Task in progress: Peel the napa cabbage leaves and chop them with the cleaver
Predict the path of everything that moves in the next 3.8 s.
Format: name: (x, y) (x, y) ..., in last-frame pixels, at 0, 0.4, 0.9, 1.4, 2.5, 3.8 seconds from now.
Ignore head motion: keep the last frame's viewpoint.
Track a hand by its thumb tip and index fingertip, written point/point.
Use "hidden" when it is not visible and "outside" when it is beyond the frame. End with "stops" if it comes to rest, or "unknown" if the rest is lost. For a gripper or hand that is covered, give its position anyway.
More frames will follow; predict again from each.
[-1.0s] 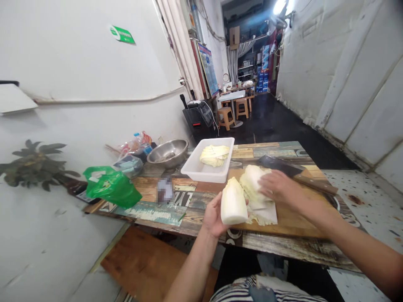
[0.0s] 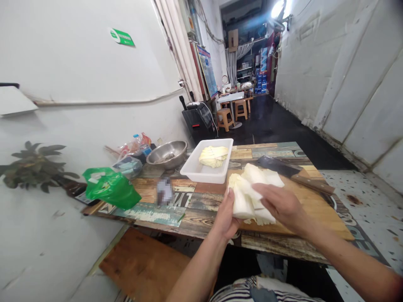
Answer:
napa cabbage head: (241, 198) (231, 201) (247, 183) (238, 189) (243, 188) (240, 194)
broad cabbage leaf: (248, 188) (256, 157) hidden hidden hidden hidden
left hand: (233, 187)/(238, 183) (221, 191)/(239, 195) (233, 180)/(235, 173) (228, 179)/(244, 178) (236, 184)/(244, 180) (230, 181)/(240, 179)
right hand: (262, 193)/(252, 184) (267, 169)/(260, 165) (253, 193)/(252, 170) (258, 197)/(247, 185) (252, 207)/(246, 182) (251, 194)/(242, 182)

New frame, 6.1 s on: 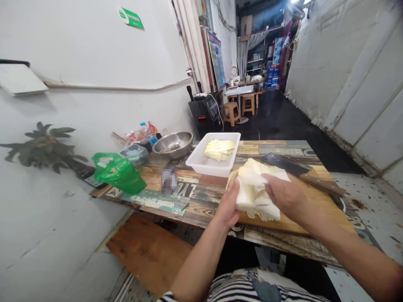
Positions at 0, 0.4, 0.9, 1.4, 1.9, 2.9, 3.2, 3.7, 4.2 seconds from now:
napa cabbage head: (244, 193) (233, 192) (241, 182) (245, 184) (238, 192) (253, 185) (249, 186) (239, 197) (237, 186)
pale cabbage leaf: (251, 176) (280, 144) hidden hidden hidden hidden hidden hidden hidden
pale cabbage leaf: hidden hidden hidden hidden hidden hidden hidden (279, 148) (254, 167)
left hand: (239, 178)/(237, 170) (225, 179)/(243, 183) (233, 174)/(242, 172) (237, 175)/(237, 167) (231, 180)/(245, 183) (248, 179)/(249, 171) (243, 178)/(249, 177) (232, 182)/(246, 190) (225, 176)/(243, 178)
right hand: (266, 182)/(261, 173) (286, 156)/(278, 148) (248, 203)/(242, 181) (252, 201)/(246, 183) (293, 144)/(285, 139) (250, 208)/(254, 170) (252, 207)/(250, 178) (294, 151)/(285, 143) (244, 211)/(242, 176)

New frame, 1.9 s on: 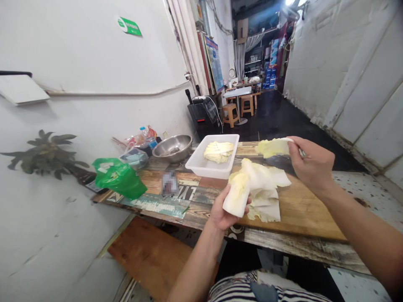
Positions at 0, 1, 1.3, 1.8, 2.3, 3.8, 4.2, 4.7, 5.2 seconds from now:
napa cabbage head: (237, 194) (252, 187) (248, 188) (239, 199) (236, 188) (231, 191) (236, 186) (239, 193) (229, 189)
pale cabbage leaf: hidden hidden hidden (277, 149) (253, 168) hidden hidden hidden hidden
pale cabbage leaf: hidden hidden hidden hidden hidden hidden hidden (239, 181) (244, 171)
left hand: (230, 183)/(245, 185) (247, 181)/(248, 172) (242, 180)/(248, 179) (232, 184)/(246, 191) (225, 178)/(242, 180) (224, 183)/(240, 189) (228, 182)/(240, 180) (234, 189)/(241, 186) (222, 182)/(233, 183)
right hand: (290, 145)/(283, 140) (250, 210)/(252, 172) (252, 208)/(249, 180) (292, 152)/(283, 144) (243, 213)/(241, 178) unknown

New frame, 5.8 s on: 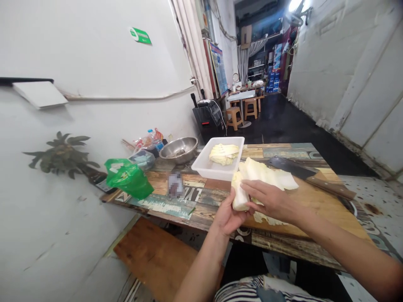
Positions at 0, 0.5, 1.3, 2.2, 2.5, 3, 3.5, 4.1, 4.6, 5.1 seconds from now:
napa cabbage head: (239, 192) (248, 191) (250, 190) (242, 192) (250, 186) (240, 189) (253, 187) (231, 191) stops
pile of cabbage leaves: (267, 179) (267, 179) (267, 179) (267, 179) (267, 179) (267, 179) (267, 179) (267, 179) (267, 179) (276, 187)
left hand: (234, 187)/(243, 187) (241, 186)/(249, 188) (236, 186)/(244, 186) (227, 181)/(243, 186) (234, 183)/(243, 187) (224, 181)/(236, 183) (235, 184)/(242, 188) (222, 191)/(219, 188) (225, 196)/(216, 183) (251, 188)/(232, 175)
right hand: (249, 200)/(239, 188) (258, 205)/(244, 190) (252, 199)/(244, 173) (266, 178)/(252, 166) (245, 212)/(237, 188) (264, 167)/(253, 161) (243, 212)/(236, 192) (264, 167)/(257, 160) (287, 183)/(285, 171) (265, 181)/(270, 174)

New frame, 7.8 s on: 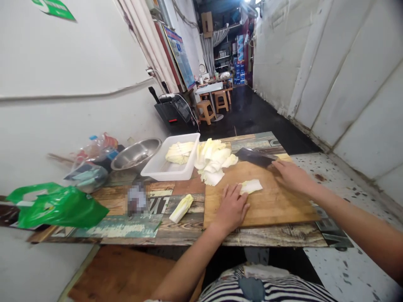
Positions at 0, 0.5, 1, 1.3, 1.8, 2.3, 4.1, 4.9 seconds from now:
cleaver with dark blade: (258, 158) (270, 158) (242, 186) (243, 185) (242, 182) (242, 184) hidden hidden
narrow cabbage leaf: (250, 186) (242, 191) (243, 194) (243, 194) (243, 194) (243, 195) (215, 195) (215, 195)
wide cabbage leaf: hidden hidden hidden hidden hidden hidden (215, 173) (236, 185)
left hand: (246, 203)/(249, 195) (243, 200)/(245, 197) (243, 202)/(245, 200) (244, 201)/(246, 199) (244, 201)/(246, 198) (244, 201)/(247, 199) (212, 185)/(214, 183) (250, 185)/(248, 185)
right hand: (273, 174)/(269, 166) (289, 172)/(290, 170) (275, 199)/(279, 204) stops

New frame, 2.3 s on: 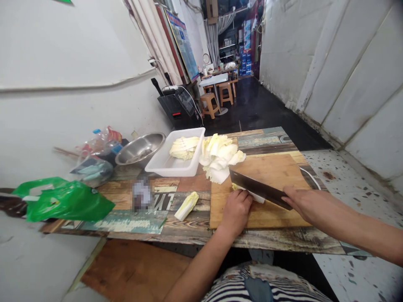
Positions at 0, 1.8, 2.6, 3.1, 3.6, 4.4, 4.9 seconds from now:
cleaver with dark blade: (258, 189) hidden hidden (280, 186) (269, 187) (270, 183) (275, 181)
narrow cabbage leaf: (252, 195) (222, 194) stops
wide cabbage leaf: hidden (220, 170) (242, 183) (261, 194) (263, 196) stops
left hand: (251, 200)/(254, 197) (217, 182)/(219, 180) (257, 183)/(255, 183) (261, 205)/(261, 201) (262, 206)/(263, 203) (263, 212)/(266, 204) (262, 207)/(263, 204)

